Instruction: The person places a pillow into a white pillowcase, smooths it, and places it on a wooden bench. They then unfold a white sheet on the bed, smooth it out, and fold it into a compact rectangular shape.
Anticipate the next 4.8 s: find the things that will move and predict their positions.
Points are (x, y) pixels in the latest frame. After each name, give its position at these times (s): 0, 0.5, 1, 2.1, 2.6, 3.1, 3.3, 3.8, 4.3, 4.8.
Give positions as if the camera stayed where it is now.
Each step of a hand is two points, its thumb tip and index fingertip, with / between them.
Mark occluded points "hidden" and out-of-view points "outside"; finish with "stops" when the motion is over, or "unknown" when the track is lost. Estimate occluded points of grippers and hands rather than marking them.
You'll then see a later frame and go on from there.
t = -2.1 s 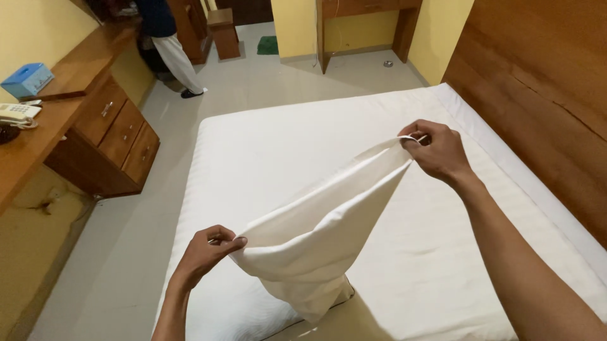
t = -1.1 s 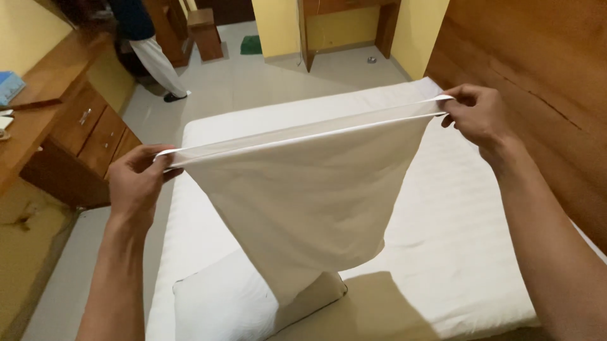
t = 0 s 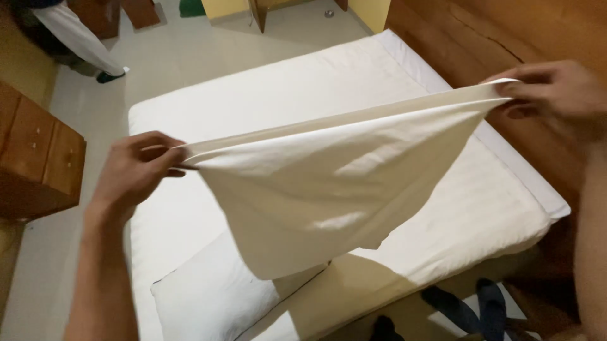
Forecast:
white pillowcase: (322, 185) (346, 119) (368, 152) (365, 168) (370, 169) (374, 176) (375, 177) (375, 181) (376, 187) (379, 190)
left hand: (182, 156)/(185, 152) (218, 57)/(222, 58) (302, 195)/(299, 189) (352, 203)/(341, 193) (347, 183)/(336, 173) (366, 177)/(360, 167) (356, 171)/(348, 161) (349, 170)/(340, 161) (349, 168)/(339, 159) (348, 165)/(338, 157)
right hand: (502, 89)/(489, 87) (466, 19)/(461, 19) (449, 149)/(451, 162) (392, 192)/(395, 179) (395, 173)/(401, 163) (381, 171)/(379, 161) (390, 165)/(389, 155) (395, 165)/(394, 153) (395, 158)/(392, 148) (397, 153)/(395, 142)

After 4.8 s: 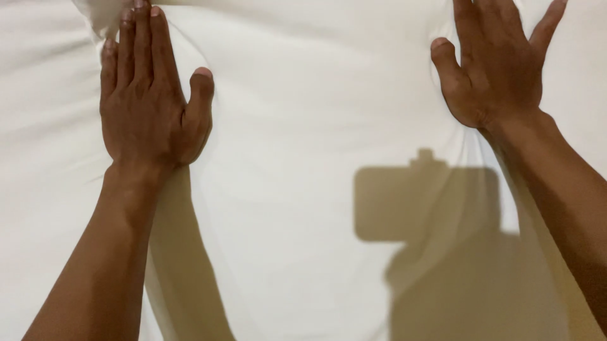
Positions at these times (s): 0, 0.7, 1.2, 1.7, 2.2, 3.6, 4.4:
white pillowcase: (322, 204) (319, 226) (306, 219) (288, 249) (302, 243) (272, 199) (267, 202)
left hand: (200, 70)/(153, 12) (199, 99)/(132, 37) (187, 94)/(113, 21) (315, 104)/(296, 28) (185, 110)/(122, 31) (245, 189)/(195, 114) (244, 189)/(178, 115)
right hand: (440, 36)/outside (415, 47)/outside (408, 67)/outside (364, 81)/(391, 3) (363, 75)/outside (325, 39)/outside (319, 137)/(332, 56)

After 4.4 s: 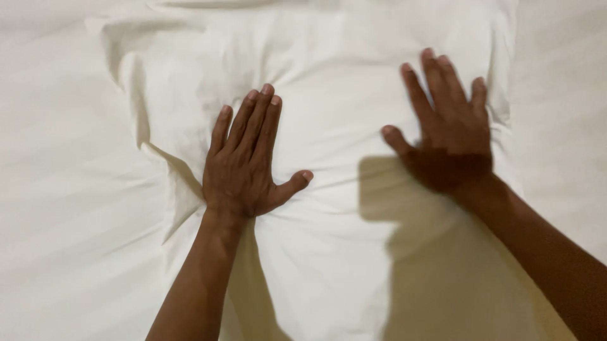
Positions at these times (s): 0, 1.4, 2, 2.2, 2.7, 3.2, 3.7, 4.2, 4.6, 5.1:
white pillowcase: (332, 180) (355, 170) (382, 171) (383, 164) (378, 161) (369, 157) (366, 142) (368, 162) (368, 173) (355, 164)
left hand: (315, 166)/(278, 95) (283, 144)/(239, 75) (320, 200)/(294, 137) (286, 183)/(249, 126) (281, 169)/(249, 114) (281, 165)/(250, 106) (337, 212)/(322, 155) (273, 204)/(241, 149) (270, 200)/(241, 141) (267, 187)/(236, 133)
right hand: (387, 132)/(409, 68) (445, 129)/(470, 81) (467, 134)/(499, 87) (479, 127)/(511, 81) (315, 221)/(332, 157) (460, 167)/(495, 122) (444, 152)/(476, 109) (450, 136)/(480, 93) (334, 236)/(344, 181) (432, 195)/(465, 154)

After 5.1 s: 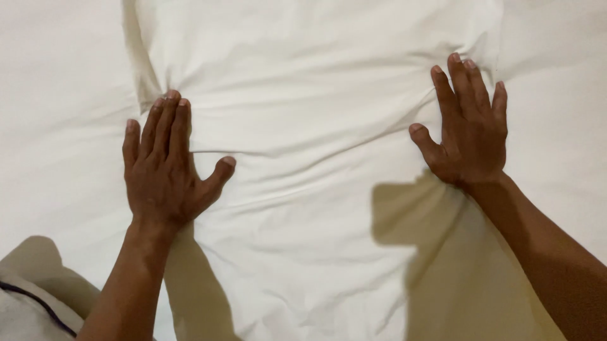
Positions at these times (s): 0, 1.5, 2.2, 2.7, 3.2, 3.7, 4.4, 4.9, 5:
white pillowcase: (322, 104) (329, 100) (375, 90) (378, 92) (392, 91) (363, 125) (374, 132) (359, 154) (359, 155)
left hand: (234, 150)/(183, 96) (249, 134)/(183, 85) (281, 166)/(232, 121) (299, 188)/(251, 137) (325, 268)/(291, 219) (246, 331)/(251, 304) outside/(249, 327) (222, 333)/(217, 323) (221, 321)/(213, 314)
right hand: (414, 122)/(440, 67) (433, 123)/(457, 75) (399, 125)/(435, 59) (481, 170)/(503, 124) (487, 215)/(507, 165) (485, 284)/(492, 248) (514, 290)/(506, 269) (521, 247)/(521, 240) (520, 237)/(520, 230)

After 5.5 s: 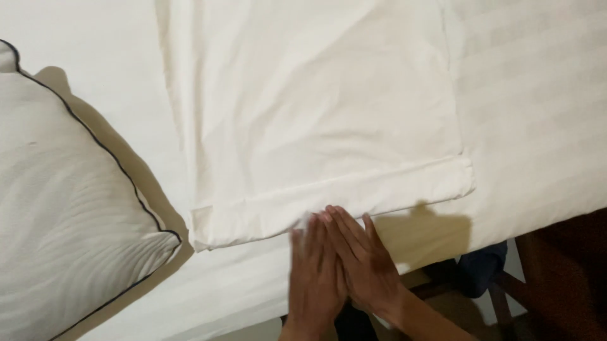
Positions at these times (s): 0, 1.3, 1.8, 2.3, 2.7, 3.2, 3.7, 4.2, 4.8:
white pillowcase: (318, 85) (339, 87) (327, 86) (323, 103) (312, 98) (302, 94) (299, 88) (301, 90) (316, 94)
left hand: (335, 248)/(330, 215) (271, 224)/(251, 190) (242, 237)/(238, 203) (224, 258)/(231, 226) (196, 220)/(196, 204) (305, 213)/(295, 181) (227, 212)/(196, 182) (273, 208)/(252, 173) (208, 223)/(213, 199)
right hand: (343, 237)/(337, 201) (409, 210)/(405, 176) (439, 196)/(433, 166) (467, 207)/(457, 179) (471, 151)/(480, 145) (322, 198)/(317, 161) (436, 155)/(438, 123) (344, 189)/(351, 150) (460, 173)/(449, 145)

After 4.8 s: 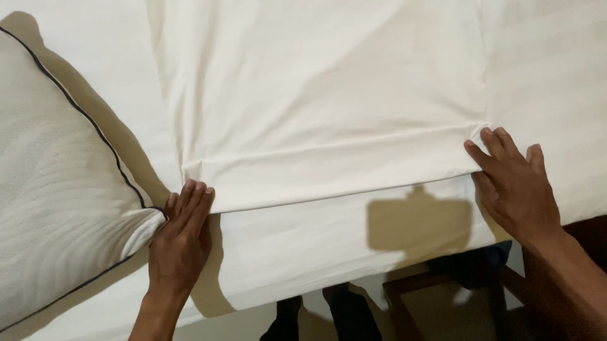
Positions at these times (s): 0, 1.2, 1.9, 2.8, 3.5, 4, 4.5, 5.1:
white pillowcase: (327, 81) (317, 84) (314, 101) (321, 95) (295, 77) (294, 100) (316, 106) (310, 101)
left hand: (203, 215)/(209, 190) (293, 217)/(274, 180) (258, 210)/(237, 177) (199, 254)/(204, 220) (235, 230)/(214, 194) (198, 240)/(172, 205) (275, 209)/(254, 175) (210, 247)/(199, 216)
right hand: (481, 178)/(472, 146) (361, 196)/(364, 157) (368, 184)/(373, 146) (481, 196)/(471, 161) (422, 152)/(442, 102) (424, 181)/(436, 138) (368, 196)/(376, 155) (463, 186)/(461, 156)

